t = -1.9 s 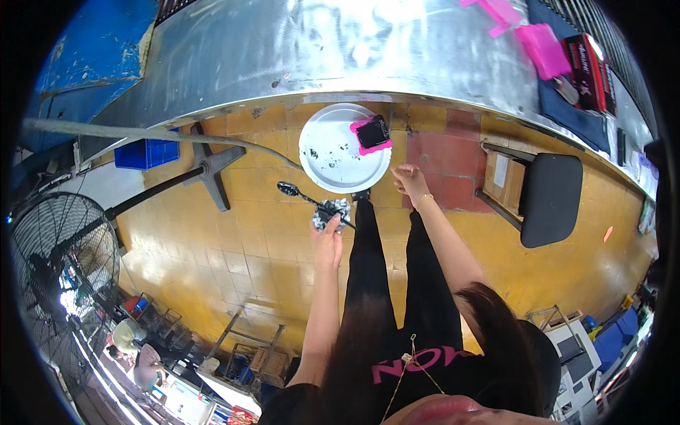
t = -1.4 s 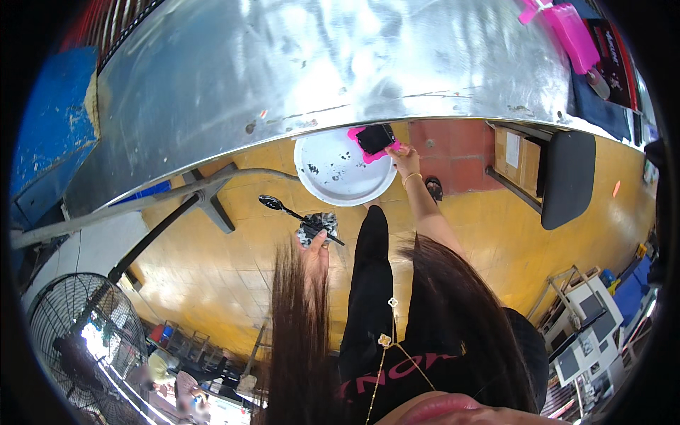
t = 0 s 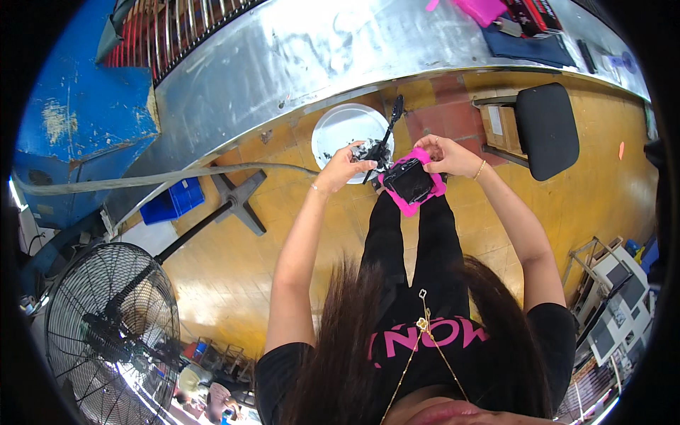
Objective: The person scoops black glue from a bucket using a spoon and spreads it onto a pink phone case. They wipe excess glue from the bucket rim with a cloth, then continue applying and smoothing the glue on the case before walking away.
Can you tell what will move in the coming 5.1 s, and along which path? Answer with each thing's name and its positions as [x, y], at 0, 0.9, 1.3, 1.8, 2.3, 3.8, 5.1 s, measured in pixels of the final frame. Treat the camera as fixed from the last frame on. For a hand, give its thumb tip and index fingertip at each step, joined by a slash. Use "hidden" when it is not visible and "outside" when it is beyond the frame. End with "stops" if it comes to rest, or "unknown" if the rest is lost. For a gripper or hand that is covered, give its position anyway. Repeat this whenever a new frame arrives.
pink case filled with black glue: [411, 182] [555, 276] [587, 291] [621, 253] [646, 228] hidden hidden
black glue-coated spoon: [387, 136] [576, 228] [608, 260] [632, 227] [651, 211] hidden hidden
crumpled black-stained white cloth: [371, 155] [566, 224] [603, 257] [630, 223] [649, 207] hidden hidden
left hand: [374, 164]/[370, 145] [561, 238]/[566, 226] [600, 265]/[601, 258] [629, 228]/[628, 226] [649, 209]/[648, 209] unknown
right hand: [425, 170]/[415, 151] [565, 271]/[567, 249] [590, 290]/[592, 275] [622, 256]/[620, 246] [645, 233]/[643, 228] unknown

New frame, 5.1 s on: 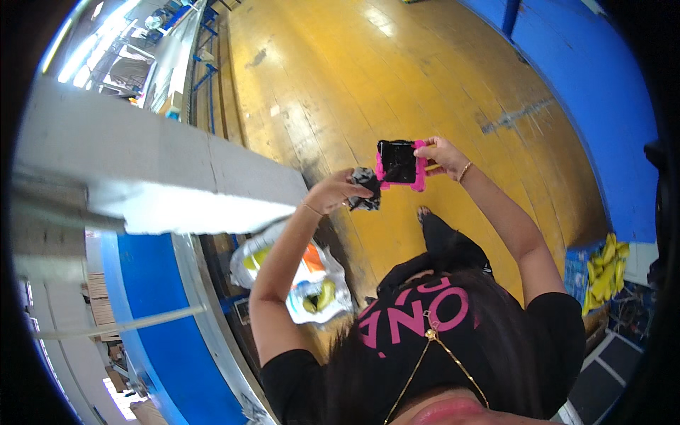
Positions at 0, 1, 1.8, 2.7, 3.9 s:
pink case filled with black glue: [401, 164] [277, 5] outside outside outside
black glue-coated spoon: [379, 182] [265, 6] outside outside outside
crumpled black-stained white cloth: [363, 188] [260, 11] outside outside outside
left hand: [371, 191]/[372, 175] [260, 7]/[264, 9] outside outside outside
right hand: [415, 152]/[420, 145] outside outside outside outside

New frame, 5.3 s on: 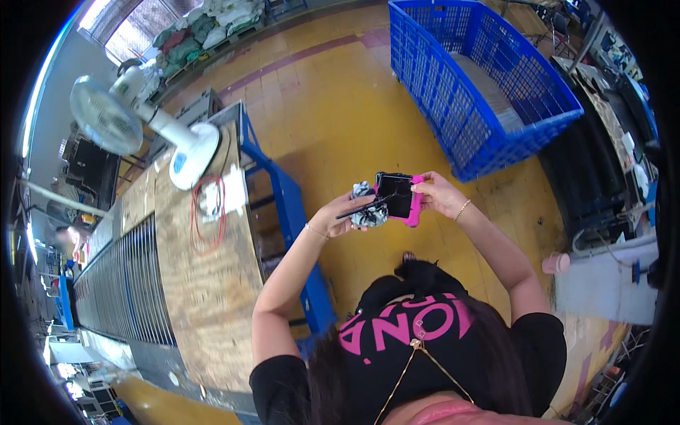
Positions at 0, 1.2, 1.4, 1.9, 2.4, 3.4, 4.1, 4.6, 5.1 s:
pink case filled with black glue: [397, 198] outside outside outside outside outside outside outside outside
black glue-coated spoon: [367, 206] outside outside outside outside outside outside outside outside
crumpled black-stained white cloth: [368, 207] outside outside outside outside outside hidden hidden hidden
left hand: [368, 203]/[376, 203] outside outside outside outside outside outside outside outside
right hand: [411, 194]/[416, 186] outside outside outside outside outside outside outside outside

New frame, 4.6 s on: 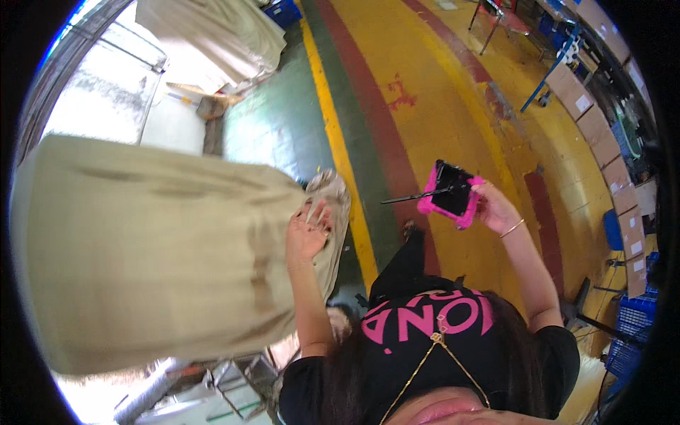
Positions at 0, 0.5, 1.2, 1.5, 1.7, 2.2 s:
pink case filled with black glue: [452, 192] [392, 29] outside outside outside outside
black glue-coated spoon: [420, 195] [371, 32] outside outside outside outside
left hand: [302, 206]/[314, 197] [314, 48]/[322, 52] [288, 21]/[291, 26] [300, 4]/[298, 7] [296, 17]/[291, 19] outside
right hand: [477, 185]/[470, 179] [408, 22]/[408, 24] outside outside outside outside

